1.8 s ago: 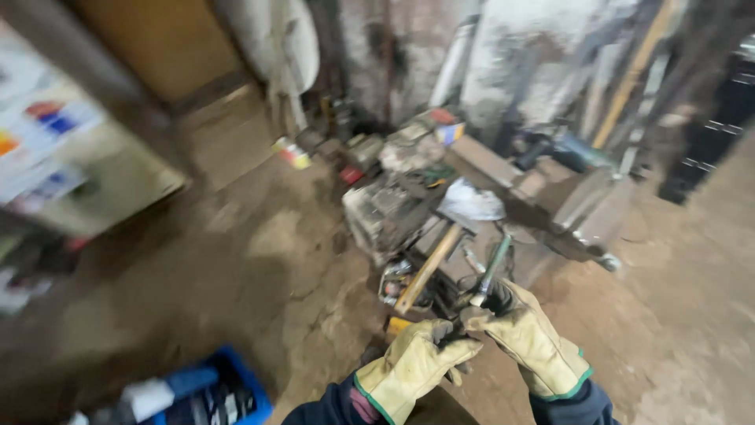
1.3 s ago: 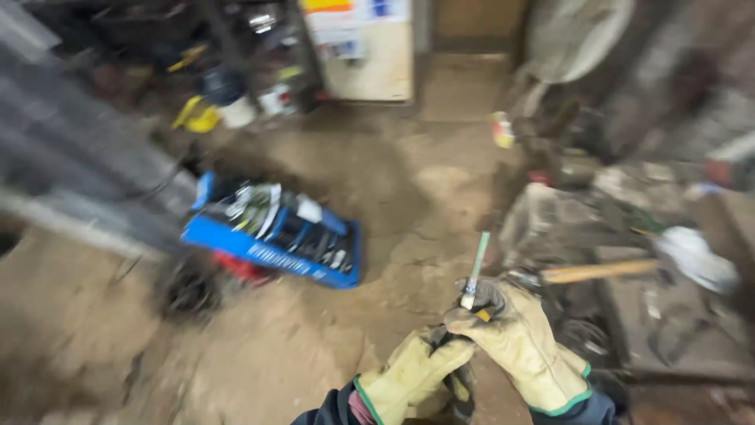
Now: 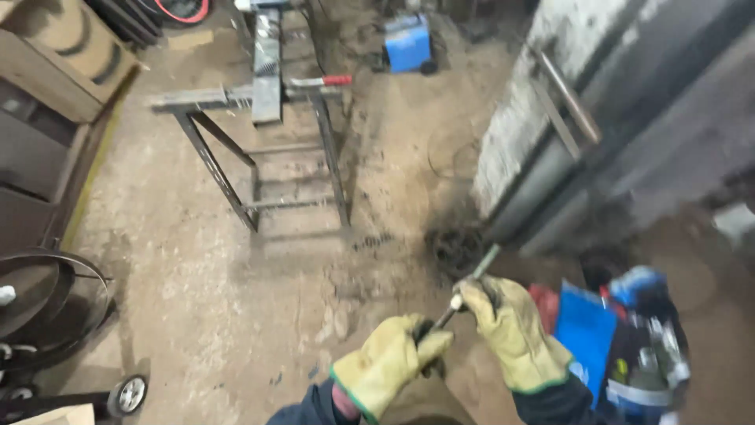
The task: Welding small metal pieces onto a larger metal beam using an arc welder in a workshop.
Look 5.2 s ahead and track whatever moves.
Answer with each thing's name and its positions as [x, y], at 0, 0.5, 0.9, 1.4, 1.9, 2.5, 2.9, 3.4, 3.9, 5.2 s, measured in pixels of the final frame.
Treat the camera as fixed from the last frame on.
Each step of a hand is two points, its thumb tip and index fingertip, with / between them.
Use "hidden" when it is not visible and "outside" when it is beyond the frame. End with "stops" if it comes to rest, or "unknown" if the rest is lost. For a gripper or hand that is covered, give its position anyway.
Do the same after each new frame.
thin metal rod with pale joint: [458, 301] [437, 94] [385, 42] outside outside outside outside outside outside outside
black electrode holder with white jaws: hidden [276, 20] [276, 20] [276, 20] [276, 20] [276, 20] [276, 20] [276, 20] [276, 20] [285, 48]
left hand: [448, 337]/[435, 348] [423, 181]/[427, 190] [398, 128]/[398, 137] [368, 59]/[372, 68] [346, 32]/[349, 41] [326, 8]/[327, 17] [330, 6]/[331, 14] [318, 4]/[315, 11] outside [293, 34]/[297, 48]
right hand: [469, 294]/[463, 291] [444, 158]/[437, 159] [415, 86]/[412, 96] [374, 24]/[374, 35] [350, 7]/[355, 16] outside/[342, 3] [345, 0]/[348, 8] [351, 1]/[350, 7] [336, 14]/[335, 20] [327, 22]/[327, 27]

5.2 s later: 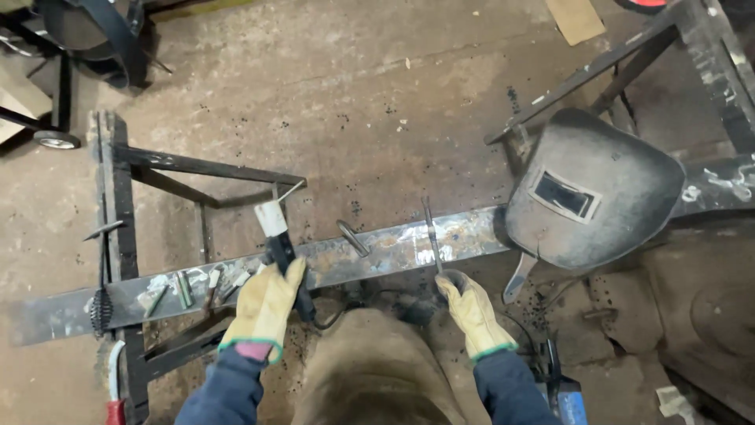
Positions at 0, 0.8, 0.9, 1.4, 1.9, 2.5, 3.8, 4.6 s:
black electrode holder with white jaws: [283, 254] [349, 281] [352, 280] [349, 275] [350, 281] [350, 278] [338, 286] [355, 277]
gray handheld welding shield: [592, 191] [580, 186] [595, 195] [605, 267] [492, 264] [574, 271] [478, 269] [529, 266]
left hand: [302, 269]/[291, 277] [358, 303]/[345, 284] [358, 304]/[344, 286] [356, 298]/[344, 275] [356, 302]/[348, 280] [354, 301]/[340, 273] [337, 308]/[340, 275] [354, 299]/[347, 271]
right hand: [444, 282]/[443, 278] [524, 260]/[512, 262] [518, 271]/[510, 272] [489, 339]/[484, 351] [438, 353]/[435, 364] [476, 353]/[467, 361] [424, 365]/[423, 363] [448, 360]/[438, 370]

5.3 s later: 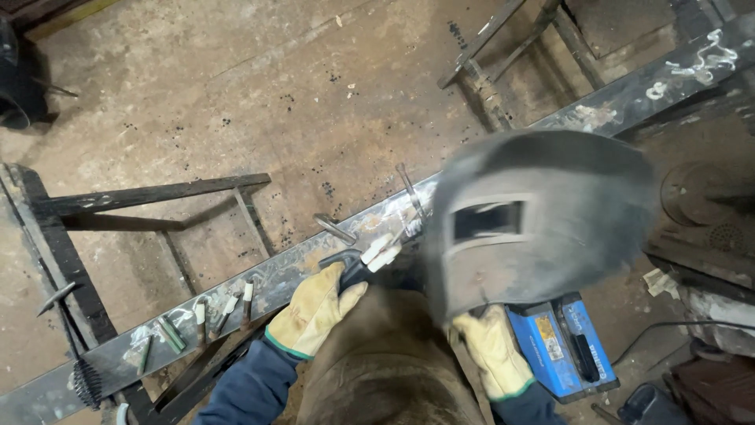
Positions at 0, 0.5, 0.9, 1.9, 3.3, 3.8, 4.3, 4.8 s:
thin metal rod with pale joint: [413, 198] [415, 205] [426, 214] stops
black electrode holder with white jaws: [355, 270] [328, 278] [331, 279] [360, 276] [351, 281] [364, 278] stops
gray handheld welding shield: [533, 222] [541, 178] [556, 186] [581, 204] [489, 227] [586, 220] [517, 227] [580, 220]
left hand: [358, 288]/[344, 262] [336, 292]/[325, 267] [337, 297]/[318, 273] [364, 298]/[346, 275] [343, 295]/[345, 278] [370, 295]/[353, 277] stops
right hand: [455, 313]/[452, 314] [439, 246]/[444, 240] [449, 252]/[454, 245] [491, 299]/[480, 309] [455, 325]/[450, 339] [491, 317]/[483, 322] [460, 321]/[453, 328] [490, 318]/[481, 315]

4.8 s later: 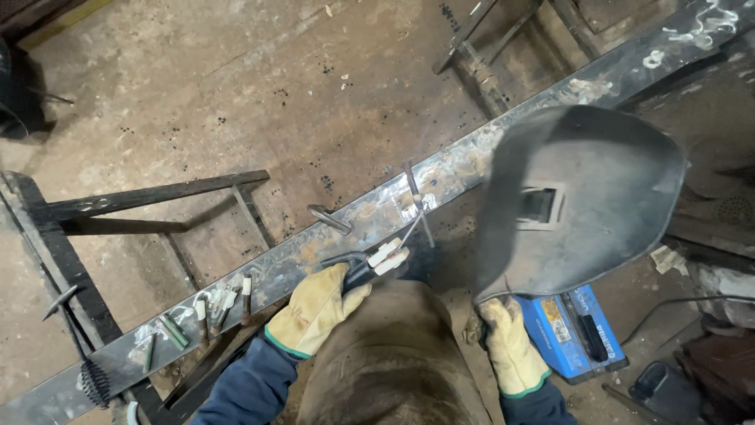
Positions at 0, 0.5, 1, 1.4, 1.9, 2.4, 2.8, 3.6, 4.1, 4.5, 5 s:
gray handheld welding shield: [578, 203] [597, 128] [631, 94] stops
right hand: [492, 306]/[482, 303] [514, 209]/[501, 223] [511, 228]/[502, 234] [437, 236]/[427, 232] stops

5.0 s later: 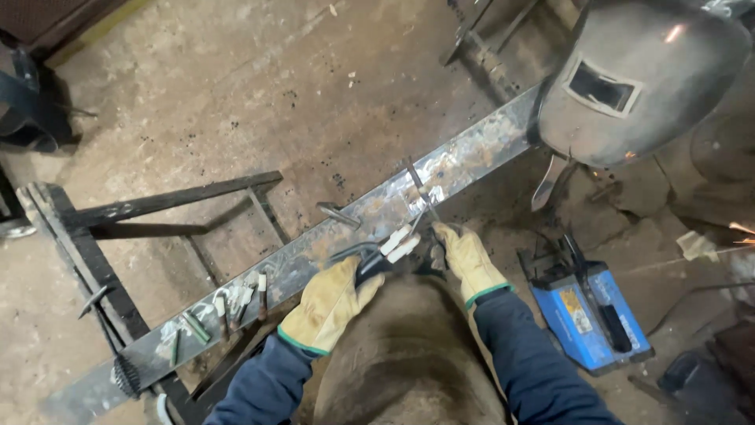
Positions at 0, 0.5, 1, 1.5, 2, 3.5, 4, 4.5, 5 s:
black electrode holder with white jaws: [372, 264] [364, 271] [372, 270] [364, 272] [361, 276] [368, 271] [373, 267] stops
left hand: [378, 288]/[362, 268] [372, 288]/[354, 264] [377, 292]/[358, 263] [343, 293]/[366, 277] [357, 292]/[349, 268] [350, 277]/[370, 270] [381, 283]/[365, 262] stops

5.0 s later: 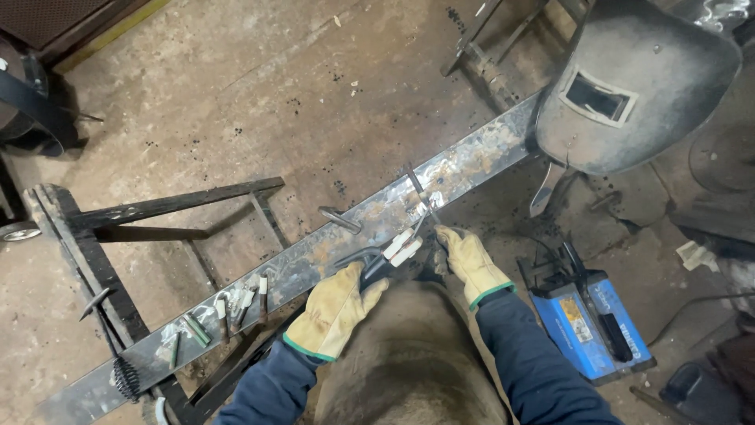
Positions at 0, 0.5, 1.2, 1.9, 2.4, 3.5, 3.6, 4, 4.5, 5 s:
thin metal rod with pale joint: [423, 198] [424, 197] [425, 196] [436, 189] [435, 179] [435, 173] stops
black electrode holder with white jaws: [376, 269] [376, 268] [378, 265] [362, 273] [361, 269] [382, 245] [383, 241] [387, 237] stops
left hand: [379, 289]/[360, 263] [381, 287]/[360, 264] [382, 284]/[363, 264] [368, 282]/[349, 256] [363, 286]/[350, 261] [390, 261]/[371, 243] [391, 259]/[369, 241] [394, 258]/[374, 231] [394, 250]/[378, 240] [399, 254]/[376, 242]
right hand: [444, 230]/[435, 230] [444, 235]/[438, 232] [448, 228]/[439, 228] [456, 221]/[449, 219] [456, 203]/[446, 208] [451, 200]/[441, 202] stops

